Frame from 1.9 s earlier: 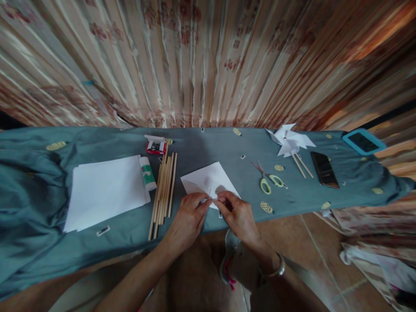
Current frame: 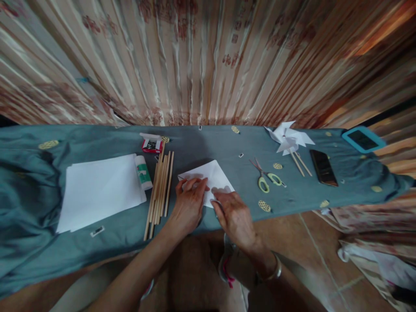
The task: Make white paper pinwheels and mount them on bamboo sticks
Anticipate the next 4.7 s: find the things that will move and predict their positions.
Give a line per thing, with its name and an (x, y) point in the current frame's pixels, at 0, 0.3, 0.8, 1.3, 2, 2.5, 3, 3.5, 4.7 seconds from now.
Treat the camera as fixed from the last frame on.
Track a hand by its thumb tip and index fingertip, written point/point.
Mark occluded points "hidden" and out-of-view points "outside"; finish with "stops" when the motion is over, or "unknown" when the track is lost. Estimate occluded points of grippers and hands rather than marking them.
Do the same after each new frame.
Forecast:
white paper square being folded into a pinwheel: (208, 183) (210, 183) (207, 185) (204, 186) (203, 186) (204, 192) (203, 192) (204, 195) (210, 201)
left hand: (201, 195)/(210, 180) (201, 195)/(212, 179) (198, 193)/(209, 183) (196, 215)/(202, 206) (199, 221)/(202, 210) (194, 218)/(201, 207) (187, 210)/(192, 197) (186, 207)/(195, 194) (191, 210)/(209, 207)
right hand: (214, 202)/(210, 194) (222, 196)/(214, 185) (223, 181)/(224, 170) (210, 185)/(220, 167) (208, 188)/(218, 167) (222, 178)/(224, 168) (228, 185)/(229, 172) (218, 178)/(213, 168) (225, 225)/(216, 223)

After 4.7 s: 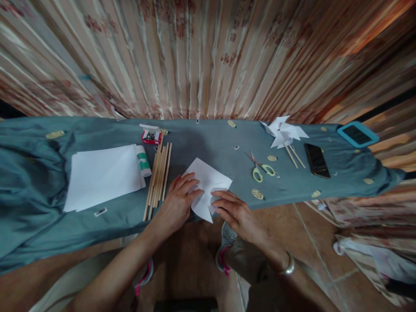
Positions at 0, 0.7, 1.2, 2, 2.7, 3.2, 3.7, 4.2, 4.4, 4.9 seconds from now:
white paper square being folded into a pinwheel: (204, 188) (204, 187) (204, 187) (205, 187) (206, 185) (206, 186) (206, 187) (208, 186) (209, 183) (213, 178)
left hand: (187, 196)/(204, 194) (188, 193)/(204, 189) (194, 190)/(201, 185) (204, 197)/(206, 190) (206, 197)/(208, 190) (206, 193)/(208, 192) (204, 195)/(209, 191) (204, 193)/(208, 194) (203, 190)/(207, 184) (201, 193)/(199, 170)
right hand: (218, 209)/(210, 208) (214, 196)/(213, 185) (214, 195)/(214, 184) (213, 195)/(213, 185) (213, 197)/(209, 189) (216, 192)/(210, 185) (216, 174)/(215, 161) (221, 174)/(218, 165) (226, 172)/(224, 165) (233, 174)/(232, 170)

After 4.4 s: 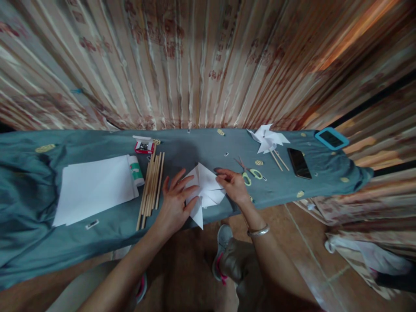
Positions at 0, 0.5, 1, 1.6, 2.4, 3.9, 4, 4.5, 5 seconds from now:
left hand: (196, 196)/(200, 190) (194, 200)/(192, 177) (178, 188)/(179, 171) (176, 193)/(180, 175) (189, 198)/(197, 196) (195, 198)/(201, 194) stops
right hand: (217, 178)/(216, 171) (224, 179)/(223, 176) (227, 195)/(223, 188) (217, 202)/(207, 199) (211, 205)/(206, 206) (205, 196)/(204, 188) stops

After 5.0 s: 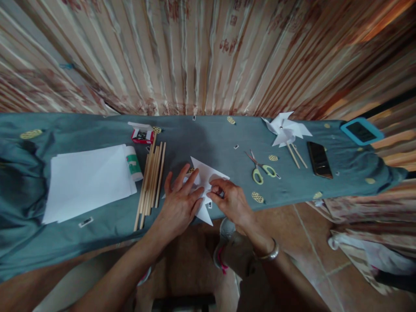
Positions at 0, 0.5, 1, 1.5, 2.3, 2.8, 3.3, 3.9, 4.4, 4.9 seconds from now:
white paper square being folded into a pinwheel: (203, 188) (204, 187) (204, 186) (203, 187) (209, 194) (197, 192) (198, 190) (201, 191) (199, 187) (198, 186)
left hand: (202, 197)/(205, 191) (203, 197)/(205, 190) (204, 193)/(206, 191) (199, 192)/(205, 191) (191, 204)/(191, 176) (178, 182)/(179, 161) (193, 202)/(199, 198) (195, 203)/(201, 199) (186, 194)/(191, 185) (187, 191)/(193, 184)
right hand: (210, 193)/(208, 186) (210, 192)/(208, 186) (212, 188)/(211, 180) (212, 174)/(210, 164) (229, 184)/(228, 180) (227, 203)/(223, 190) (215, 214)/(207, 209) (210, 205)/(206, 202) (216, 185)/(211, 174) (210, 185)/(203, 172)

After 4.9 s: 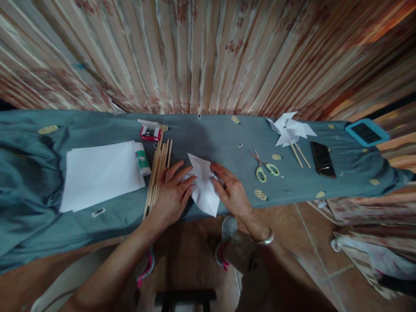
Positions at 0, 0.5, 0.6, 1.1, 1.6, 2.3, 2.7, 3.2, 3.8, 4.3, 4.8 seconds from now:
right hand: (214, 181)/(208, 168) (211, 179)/(206, 170) (212, 179)/(205, 172) (209, 180)/(203, 172) (209, 181)/(203, 179) (208, 185)/(201, 182) (208, 184)/(202, 180) (208, 184)/(202, 181) (209, 184)/(203, 182) (209, 184)/(203, 181) (224, 209)/(212, 192)

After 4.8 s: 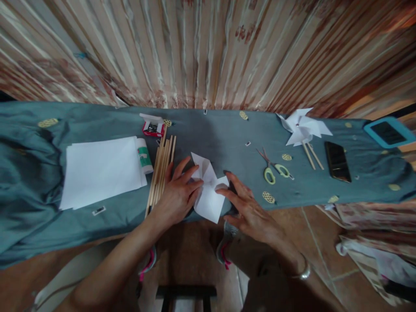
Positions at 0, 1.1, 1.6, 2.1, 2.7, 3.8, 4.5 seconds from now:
right hand: (229, 211)/(216, 193) (212, 190)/(212, 191) (212, 188)/(213, 188) (212, 190)/(211, 187) (211, 193)/(203, 187) (211, 193)/(202, 187) (212, 191)/(200, 183)

